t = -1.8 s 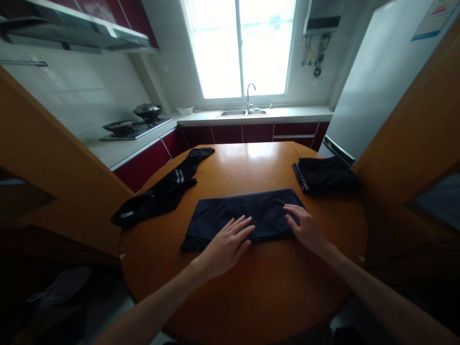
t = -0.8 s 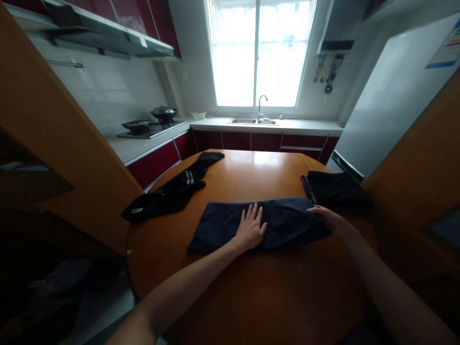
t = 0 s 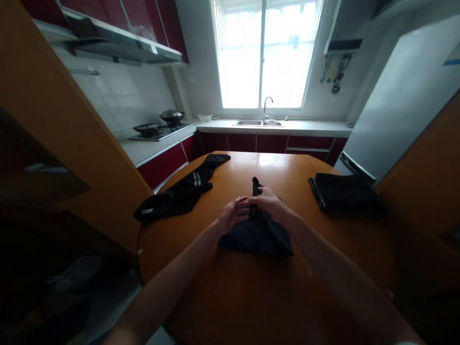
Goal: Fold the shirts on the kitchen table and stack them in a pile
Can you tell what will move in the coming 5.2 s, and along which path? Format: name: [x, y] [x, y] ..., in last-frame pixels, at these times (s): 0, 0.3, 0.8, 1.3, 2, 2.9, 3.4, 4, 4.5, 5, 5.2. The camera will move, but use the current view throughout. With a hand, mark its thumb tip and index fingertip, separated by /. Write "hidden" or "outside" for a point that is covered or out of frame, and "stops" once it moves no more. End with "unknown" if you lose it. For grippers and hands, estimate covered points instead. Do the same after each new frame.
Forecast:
left hand: [241, 200]/[249, 199] [236, 207]/[237, 202] [237, 215]/[233, 198] [249, 209]/[253, 200] [252, 215]/[240, 204] [251, 215]/[240, 203] [249, 213]/[244, 202] [258, 219]/[256, 206] [228, 201]/[230, 195] [244, 214]/[243, 203] [234, 206]/[232, 199]
right hand: [247, 203]/[251, 199] [231, 224]/[229, 215] [270, 198]/[267, 200] [267, 200]/[265, 202] [276, 198]/[277, 201] [252, 239]/[251, 221] [263, 241]/[258, 226] [281, 205]/[282, 200] [284, 207]/[282, 200] [265, 222]/[264, 209] [270, 215]/[269, 203]

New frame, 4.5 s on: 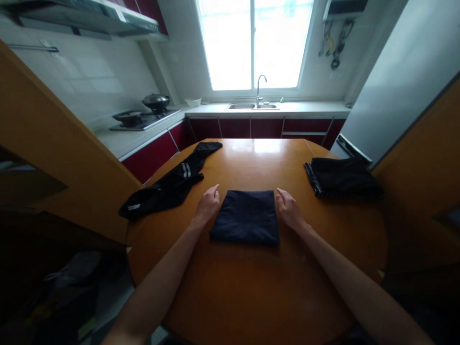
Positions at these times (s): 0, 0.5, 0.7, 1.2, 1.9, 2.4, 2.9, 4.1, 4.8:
navy blue shirt: [247, 216] [247, 216] [247, 215] [246, 214] [247, 228] [246, 228] [247, 228] [315, 165] [343, 165]
left hand: [219, 192]/[222, 186] [237, 205]/[235, 193] [226, 197]/[224, 190] [276, 249]/[290, 245] [224, 222]/[227, 219] [282, 295]/[289, 264] [235, 216]/[236, 207] [289, 175]/[297, 174] [330, 161]/[317, 153]
right hand: [278, 195]/[276, 188] [259, 212]/[257, 199] [263, 205]/[262, 192] [273, 193]/[269, 188] [247, 275]/[241, 280] [273, 217]/[275, 211] [261, 215]/[272, 216] [327, 138]/[333, 136] [367, 149]/[364, 153]

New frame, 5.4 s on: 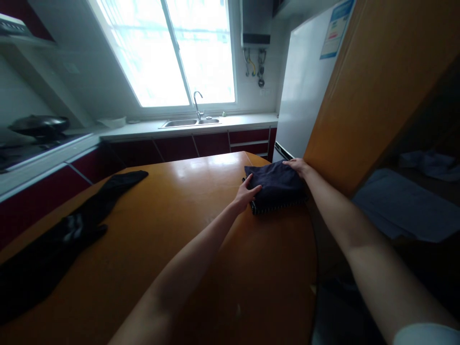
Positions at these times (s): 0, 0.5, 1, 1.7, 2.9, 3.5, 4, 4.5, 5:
black polo shirt with white sleeve stripes: [54, 245] [54, 245] [54, 245] [54, 245] [54, 245] [62, 256] [127, 262] [148, 255] [158, 252]
left hand: [264, 185]/[252, 174] [271, 189]/[265, 176] [274, 202]/[274, 189] [197, 232]/[202, 223] [177, 256]/[181, 240] [82, 259]/[88, 250] [184, 265]/[190, 256] [150, 242]/[150, 228] [125, 231]/[133, 233]
right hand: [283, 163]/[287, 163] [279, 163]/[280, 159] [281, 163]/[284, 160] [266, 193]/[264, 185] [188, 256]/[187, 241] [189, 254]/[189, 241] [187, 245]/[187, 233] [187, 251]/[182, 244] [200, 242]/[191, 240]

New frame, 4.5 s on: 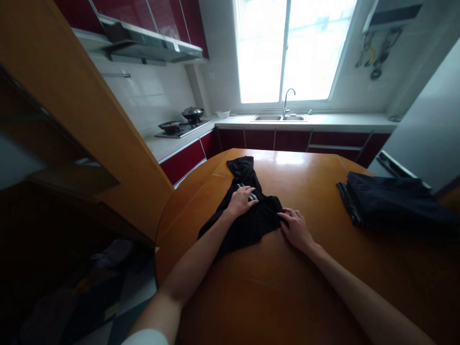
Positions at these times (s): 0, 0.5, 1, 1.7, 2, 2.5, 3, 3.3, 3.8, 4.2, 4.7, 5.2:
black polo shirt with white sleeve stripes: [247, 211] [251, 212] [261, 204] [264, 204] [264, 202] [261, 252] [261, 250] [259, 248] [265, 232] [264, 228] [264, 229] [266, 220]
left hand: [258, 202]/[258, 192] [242, 188]/[243, 191] [210, 189]/[209, 186] [219, 189]/[221, 184] [246, 216]/[246, 217] [243, 271]/[240, 278] [258, 192]/[260, 187] [245, 181]/[245, 182] [230, 180]/[228, 179] [242, 167]/[238, 165] [243, 163]/[240, 159] [238, 158]/[234, 152]
right hand: [282, 221]/[277, 214] [291, 219]/[282, 214] [319, 214]/[312, 212] [312, 213]/[306, 208] [288, 238]/[278, 240] [311, 312]/[296, 324] [271, 189]/[271, 187] [267, 185]/[269, 184] [308, 184]/[311, 184] [304, 171]/[306, 169] [302, 170]/[302, 169] [308, 157]/[309, 156]

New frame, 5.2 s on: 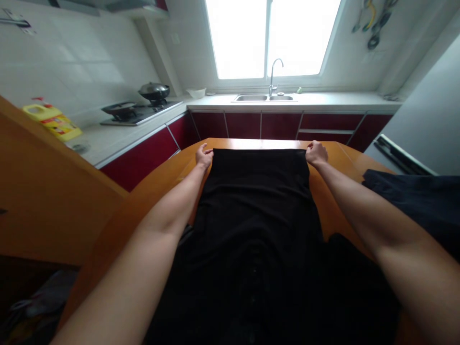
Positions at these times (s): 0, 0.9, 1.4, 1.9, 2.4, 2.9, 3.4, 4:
black polo shirt with white sleeve stripes: [257, 235] [258, 273] [265, 301] [269, 307] [270, 309] [279, 330] [278, 330] [265, 288]
left hand: [214, 153]/[208, 144] [150, 338]/[168, 309] outside [155, 287]/[154, 269] [144, 292]/[138, 284] outside unknown
right hand: [307, 149]/[307, 147] outside outside [389, 281]/[389, 275] [413, 291]/[410, 292] outside outside [326, 194]/[324, 193]

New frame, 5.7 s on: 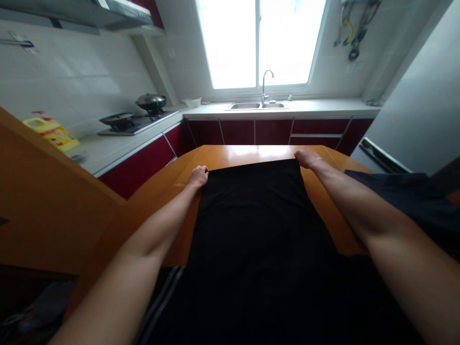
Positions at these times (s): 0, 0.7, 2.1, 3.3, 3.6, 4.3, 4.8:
black polo shirt with white sleeve stripes: [259, 251] [260, 242] [260, 241] [254, 258] [250, 248] [249, 250] [258, 244]
right hand: [298, 165]/[296, 161] [292, 156]/[292, 148] [319, 209]/[315, 210] [284, 295]/[269, 279] [300, 257]/[300, 256] [298, 257]/[293, 260] [353, 263]/[351, 268]

